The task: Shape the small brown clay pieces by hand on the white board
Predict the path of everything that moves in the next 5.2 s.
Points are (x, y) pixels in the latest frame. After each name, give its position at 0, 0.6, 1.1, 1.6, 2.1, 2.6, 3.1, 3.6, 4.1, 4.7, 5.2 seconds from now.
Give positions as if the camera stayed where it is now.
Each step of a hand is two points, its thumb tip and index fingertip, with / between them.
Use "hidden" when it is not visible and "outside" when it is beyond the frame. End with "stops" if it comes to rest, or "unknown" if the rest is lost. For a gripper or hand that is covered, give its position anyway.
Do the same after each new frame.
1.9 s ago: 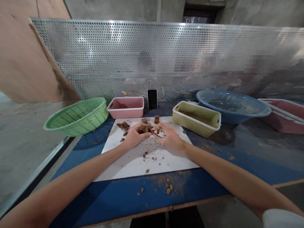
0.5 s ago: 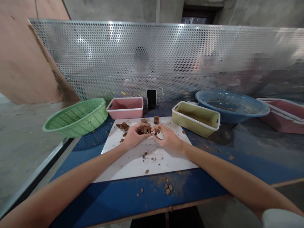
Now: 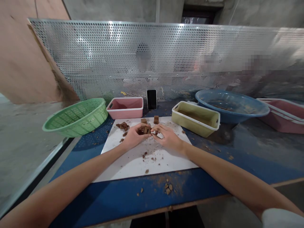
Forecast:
right hand: (152, 134)/(151, 133) (155, 131)/(148, 128) (154, 130)/(150, 130) (152, 128)/(154, 131) (152, 129)/(153, 131) (152, 129)/(153, 132) (153, 128)/(155, 131) (153, 128)/(152, 129) (156, 133)/(148, 133) (155, 133)/(148, 135) (154, 127)/(153, 131)

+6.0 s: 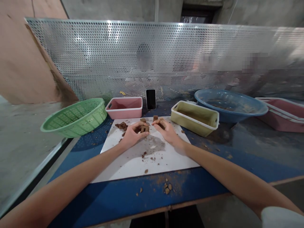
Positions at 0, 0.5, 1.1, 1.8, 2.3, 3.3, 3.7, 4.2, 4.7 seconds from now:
right hand: (154, 124)/(153, 125) (150, 130)/(149, 125) (151, 127)/(151, 123) (153, 132)/(146, 129) (153, 133)/(145, 130) (152, 127)/(151, 124) (151, 133)/(150, 128) (154, 129)/(153, 131) (154, 134)/(156, 141)

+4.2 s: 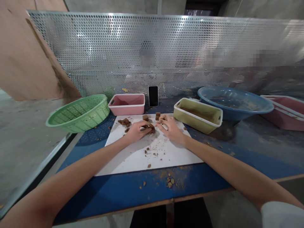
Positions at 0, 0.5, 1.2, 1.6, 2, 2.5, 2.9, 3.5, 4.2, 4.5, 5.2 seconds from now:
left hand: (152, 129)/(153, 127) (152, 131)/(153, 127) (153, 131)/(153, 127) (154, 131)/(153, 127) (154, 131)/(153, 127) (152, 129)/(153, 126) (152, 129)/(152, 126) (152, 129)/(152, 126) (146, 121)/(147, 120) (144, 121)/(147, 121) (153, 127)/(151, 123)
right hand: (157, 125)/(155, 127) (157, 130)/(159, 137) (157, 133)/(157, 134) (157, 132)/(157, 133) (156, 132)/(158, 135) (156, 134)/(158, 137) (155, 135)/(156, 138) (155, 135)/(159, 141) (151, 131)/(149, 122) (151, 131)/(149, 124) (155, 123)/(157, 119)

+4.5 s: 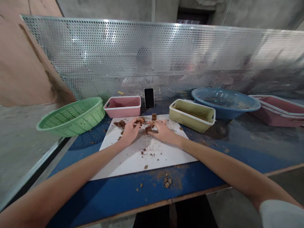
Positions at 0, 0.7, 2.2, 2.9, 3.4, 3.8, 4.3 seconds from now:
left hand: (140, 122)/(143, 122) (149, 128)/(147, 123) (147, 126)/(148, 126) (143, 124)/(145, 120) (142, 124)/(146, 124) (148, 129)/(148, 124) (151, 133)/(147, 121)
right hand: (148, 132)/(145, 125) (151, 124)/(152, 120) (150, 125)/(151, 122) (151, 124)/(152, 121) (149, 131)/(148, 126) (155, 126)/(152, 125) (170, 108)/(170, 110)

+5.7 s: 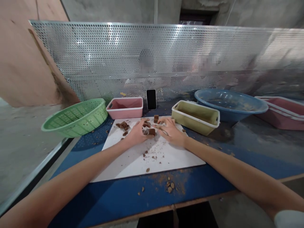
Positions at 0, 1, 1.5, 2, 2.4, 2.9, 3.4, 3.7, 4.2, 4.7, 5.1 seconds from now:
right hand: (157, 130)/(151, 127) (157, 132)/(152, 135) (156, 132)/(150, 134) (158, 133)/(154, 136) (158, 130)/(152, 130) (159, 129)/(154, 131) (152, 137)/(148, 130) (152, 137)/(147, 131) (154, 133)/(149, 134) (156, 131)/(148, 130) (157, 130)/(150, 133)

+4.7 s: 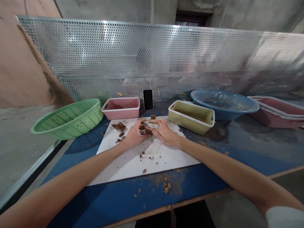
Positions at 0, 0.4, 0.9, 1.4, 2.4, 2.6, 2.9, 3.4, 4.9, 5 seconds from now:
right hand: (153, 132)/(145, 131) (154, 131)/(147, 135) (155, 129)/(148, 132) (157, 129)/(151, 133) (159, 122)/(153, 126) (159, 122)/(154, 127) (159, 123)/(154, 128) (158, 125)/(151, 127) (154, 131)/(147, 132) (154, 132)/(146, 135)

